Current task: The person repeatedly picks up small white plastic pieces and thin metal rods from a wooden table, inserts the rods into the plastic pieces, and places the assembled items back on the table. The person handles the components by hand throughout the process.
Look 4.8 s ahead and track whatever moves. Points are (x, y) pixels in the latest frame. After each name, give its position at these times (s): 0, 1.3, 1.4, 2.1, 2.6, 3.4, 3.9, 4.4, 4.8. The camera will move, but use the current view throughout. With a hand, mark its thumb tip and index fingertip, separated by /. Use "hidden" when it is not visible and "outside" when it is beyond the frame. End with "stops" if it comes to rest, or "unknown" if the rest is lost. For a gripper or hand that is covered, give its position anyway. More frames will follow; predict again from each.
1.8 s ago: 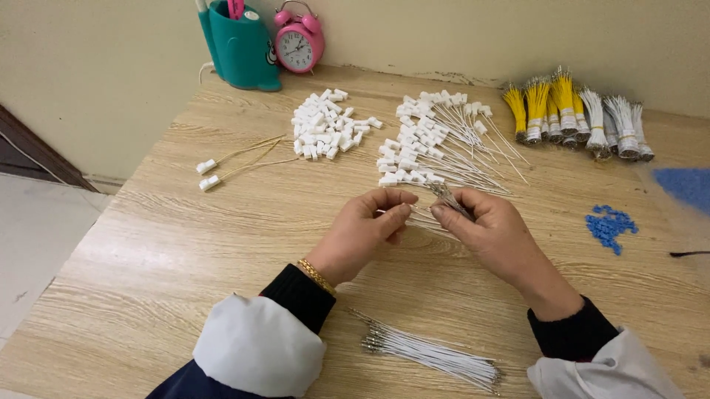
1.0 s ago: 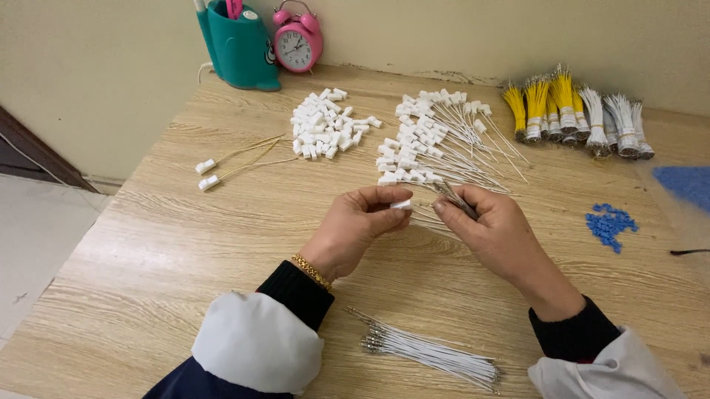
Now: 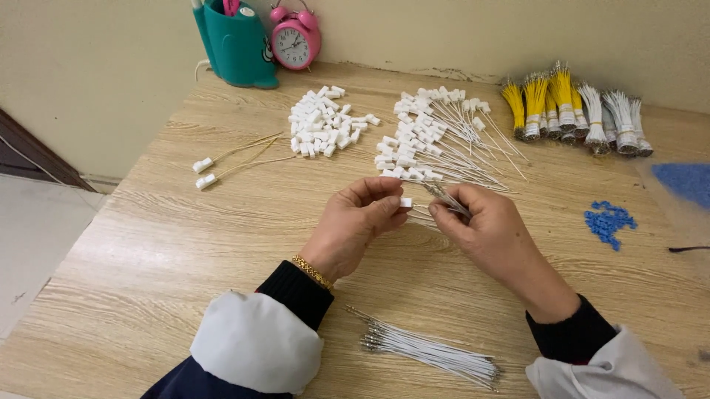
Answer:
small bunch of white metal-tipped wires: (450, 202) (440, 208) (442, 207) (444, 199) (449, 196) (442, 197) (409, 220) (418, 224) (423, 216)
white plastic connector: (405, 203) (412, 204) (411, 207) (418, 201) (420, 188) (427, 179) (419, 190) stops
handful of white plastic connectors: (317, 129) (317, 129) (317, 129) (317, 129) (322, 121) (318, 160) (304, 193) stops
yellow wire with white connector: (224, 155) (224, 155) (224, 155) (238, 145) (215, 146) stops
yellow wire with white connector: (230, 171) (230, 171) (230, 171) (244, 159) (215, 160) stops
left hand: (399, 200)/(399, 184) (405, 201)/(403, 189) (392, 192)/(392, 176) (246, 155)/(241, 147) (314, 112)/(315, 102) (362, 173)/(366, 168) (392, 158)/(417, 157) (393, 171)/(410, 175) (394, 179)/(408, 179)
right hand: (432, 212)/(434, 211) (429, 214)/(428, 208) (435, 212)/(431, 211) (446, 209)/(441, 203) (451, 206)/(439, 189) (437, 203)/(427, 197) (423, 234)/(411, 231) (421, 226)/(413, 219) (422, 219)/(414, 229)

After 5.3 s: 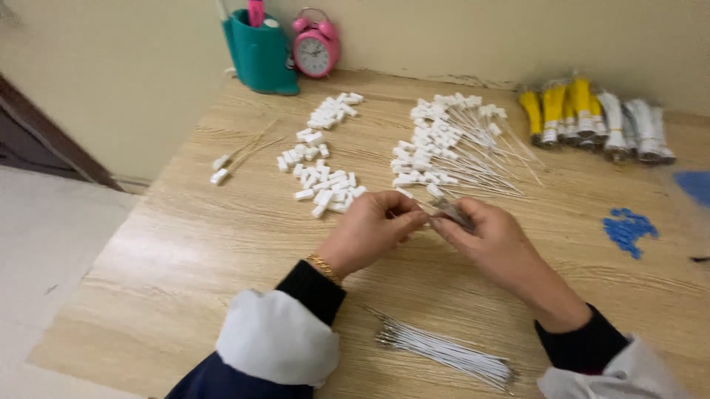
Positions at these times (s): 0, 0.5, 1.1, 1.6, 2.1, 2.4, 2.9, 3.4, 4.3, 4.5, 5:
left hand: (422, 219)/(419, 219) (351, 198)/(354, 183) (373, 188)/(374, 176) (409, 207)/(421, 190) (404, 203)/(416, 193) (403, 200)/(416, 193) (401, 198)/(412, 190) (404, 203)/(415, 193) (409, 203)/(415, 196) (410, 202)/(415, 197) (405, 198)/(414, 195)
right hand: (428, 224)/(437, 225) (436, 218)/(437, 227) (439, 212)/(438, 211) (440, 210)/(444, 211) (443, 214)/(448, 210) (448, 214)/(450, 209) (447, 214)/(443, 214) (449, 219)/(446, 218) (433, 220)/(437, 213) (440, 220)/(441, 212) (442, 214)/(447, 208)

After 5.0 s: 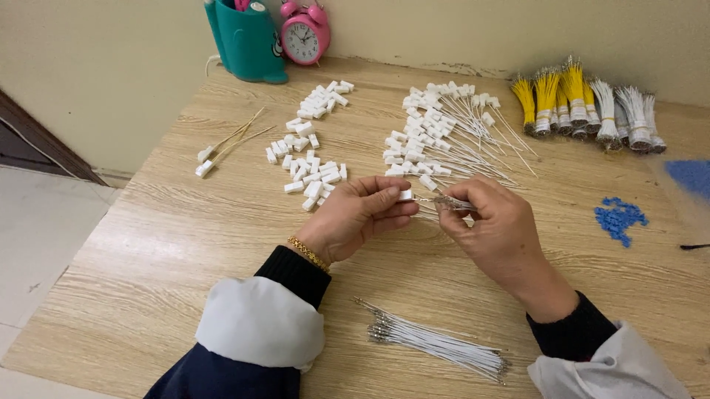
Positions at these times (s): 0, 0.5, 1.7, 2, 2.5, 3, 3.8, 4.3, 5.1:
small bunch of white metal-tipped wires: (457, 204) (455, 205) (447, 198) (448, 187) (437, 191) (441, 201) (454, 194) (460, 190) (460, 193)
left hand: (399, 190)/(408, 186) (402, 194)/(411, 190) (347, 166)/(346, 155) (361, 184)/(355, 164) (392, 184)/(392, 176) (417, 196)/(421, 194) (414, 193)/(419, 195) (406, 187)/(413, 187) (399, 179)/(400, 178)
right hand: (437, 206)/(441, 200) (435, 207)/(437, 201) (444, 205)/(438, 197) (446, 191)/(442, 191) (436, 200)/(431, 212) (431, 203)/(427, 211) (435, 195)/(434, 203) (436, 204)/(439, 200) (438, 200)/(437, 199)

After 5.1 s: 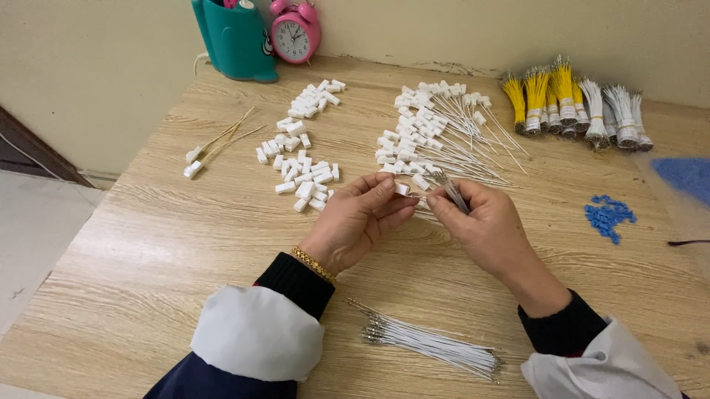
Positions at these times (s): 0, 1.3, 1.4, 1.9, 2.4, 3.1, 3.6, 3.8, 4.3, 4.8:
small bunch of white metal-tipped wires: (453, 193) (444, 201) (444, 201) (451, 180) (433, 186) (437, 193) (446, 194) (448, 193) stops
white plastic connector: (402, 190) (414, 200) (414, 199) (418, 187) hidden hidden hidden hidden hidden hidden
left hand: (392, 179)/(393, 178) (407, 191)/(402, 190) (406, 190)/(400, 189) (347, 174)/(335, 171) (390, 184)/(398, 176) (402, 193)/(408, 196) (394, 193)/(410, 186) (396, 201)/(414, 186) (397, 199)/(406, 186) (396, 197)/(405, 183)
right hand: (431, 200)/(430, 199) (422, 206)/(423, 205) (422, 208)/(422, 205) (444, 185)/(441, 187) (434, 195)/(428, 202) (426, 197)/(424, 202) (430, 200)/(429, 206) (426, 197)/(426, 205) (435, 200)/(430, 197) (430, 204)/(433, 203)

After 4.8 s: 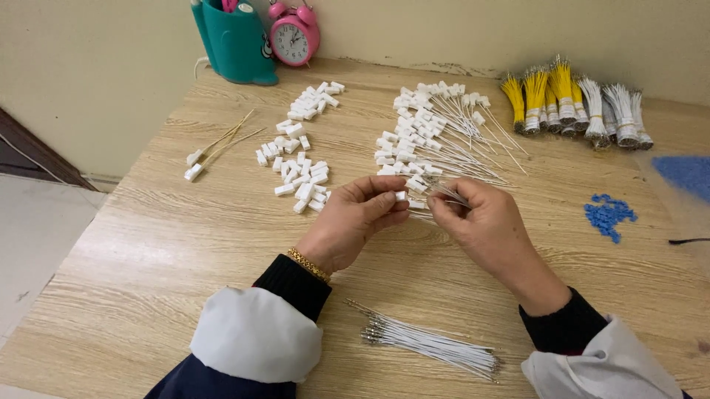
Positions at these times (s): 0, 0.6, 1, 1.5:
small bunch of white metal-tipped wires: (450, 194) (437, 198) (430, 203) (472, 165)
right hand: (428, 204)/(430, 202) (422, 207)/(422, 202) (419, 214)/(416, 204) (466, 168)/(455, 171)

